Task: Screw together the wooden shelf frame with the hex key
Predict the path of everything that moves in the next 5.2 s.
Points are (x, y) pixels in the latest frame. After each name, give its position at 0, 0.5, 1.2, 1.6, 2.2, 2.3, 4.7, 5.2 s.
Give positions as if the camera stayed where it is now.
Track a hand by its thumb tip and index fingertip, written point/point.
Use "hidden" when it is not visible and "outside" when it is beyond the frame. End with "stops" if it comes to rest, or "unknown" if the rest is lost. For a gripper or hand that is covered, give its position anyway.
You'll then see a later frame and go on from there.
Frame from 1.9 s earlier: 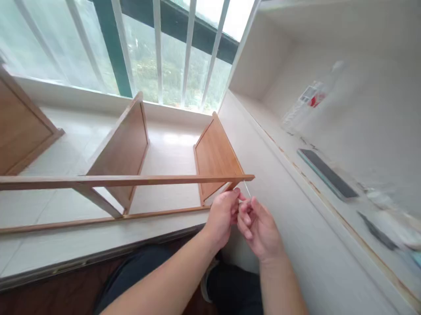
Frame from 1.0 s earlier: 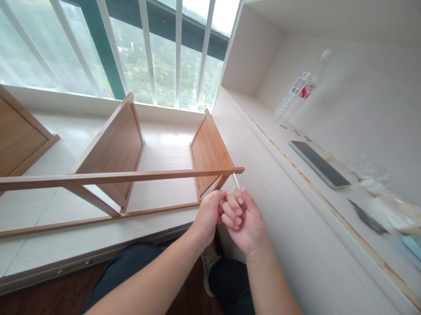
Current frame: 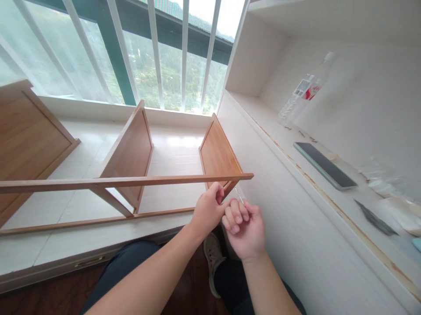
small dark screw: hidden hidden hidden hidden hidden hidden (285, 129) (295, 128)
left hand: (232, 199)/(221, 199) (225, 202)/(218, 184) unknown
right hand: (244, 202)/(247, 221) (234, 199)/(239, 213) (223, 199)/(228, 213) (231, 198)/(233, 211) (257, 231)/(263, 250) (287, 257)/(288, 279) (281, 134)/(287, 132) (293, 131)/(299, 133)

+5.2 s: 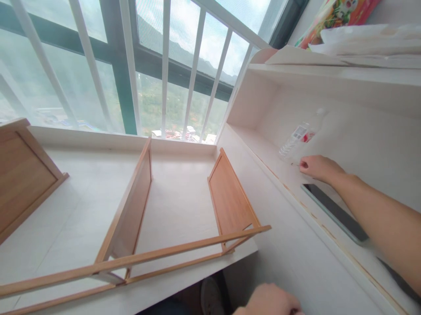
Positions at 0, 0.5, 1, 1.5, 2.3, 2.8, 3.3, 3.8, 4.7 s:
small dark screw: (299, 165) (336, 189) hidden hidden hidden hidden hidden hidden hidden
wooden shelf end panel: (231, 199) (231, 199) (231, 199) (231, 199) (237, 211) (236, 209) stops
left hand: outside (285, 310)/outside (223, 259)/(224, 267) (221, 256)/(227, 249) (223, 280)/(231, 276) (226, 272)/(226, 272) (239, 259)/(229, 258) (238, 263)/(227, 260) (238, 285)/(232, 273)
right hand: (297, 168)/(303, 170) (336, 195)/(342, 198) (238, 270)/(239, 245) (229, 275)/(223, 240) (232, 290)/(232, 259) (229, 282)/(230, 262) (229, 279)/(228, 260) (228, 279)/(225, 263) (228, 280)/(225, 263)

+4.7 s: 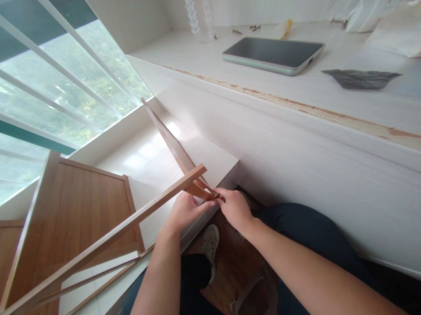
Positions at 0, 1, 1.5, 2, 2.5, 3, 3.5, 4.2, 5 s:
right hand: (216, 200)/(209, 192) (218, 203)/(210, 195) (220, 202)/(211, 196) (220, 202)/(212, 196) (227, 193)/(225, 180) (237, 209)/(239, 208) (253, 209)/(247, 210) (260, 205)/(253, 204) (229, 221)/(227, 216)

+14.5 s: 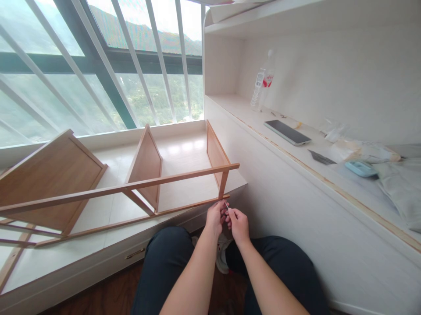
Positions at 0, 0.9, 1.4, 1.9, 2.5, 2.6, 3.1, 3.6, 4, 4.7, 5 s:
right hand: (228, 207)/(226, 214) (227, 207)/(225, 212) (225, 210)/(226, 211) (224, 211)/(227, 213) (223, 212)/(225, 215) (222, 213)/(223, 217) (221, 215)/(221, 219) (220, 217)/(220, 217) (224, 214)/(224, 215) (228, 211)/(226, 212) (228, 210)/(227, 211)

